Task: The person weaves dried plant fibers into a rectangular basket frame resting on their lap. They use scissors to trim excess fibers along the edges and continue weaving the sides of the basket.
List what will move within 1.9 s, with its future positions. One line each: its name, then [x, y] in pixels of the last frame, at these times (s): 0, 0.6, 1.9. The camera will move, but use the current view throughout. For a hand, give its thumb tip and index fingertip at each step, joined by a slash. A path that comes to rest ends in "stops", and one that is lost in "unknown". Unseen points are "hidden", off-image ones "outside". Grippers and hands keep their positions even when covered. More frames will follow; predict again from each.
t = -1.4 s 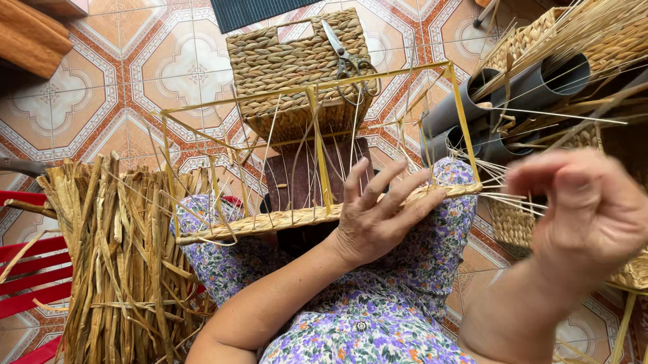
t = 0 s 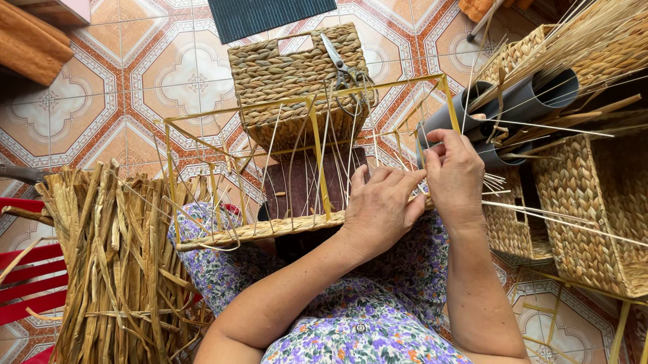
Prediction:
left hand: [423, 200]/[422, 171] [441, 222]/[452, 187] [434, 212]/[428, 194]
right hand: [428, 149]/[431, 137] [467, 173]/[469, 160] [511, 228]/[494, 226]

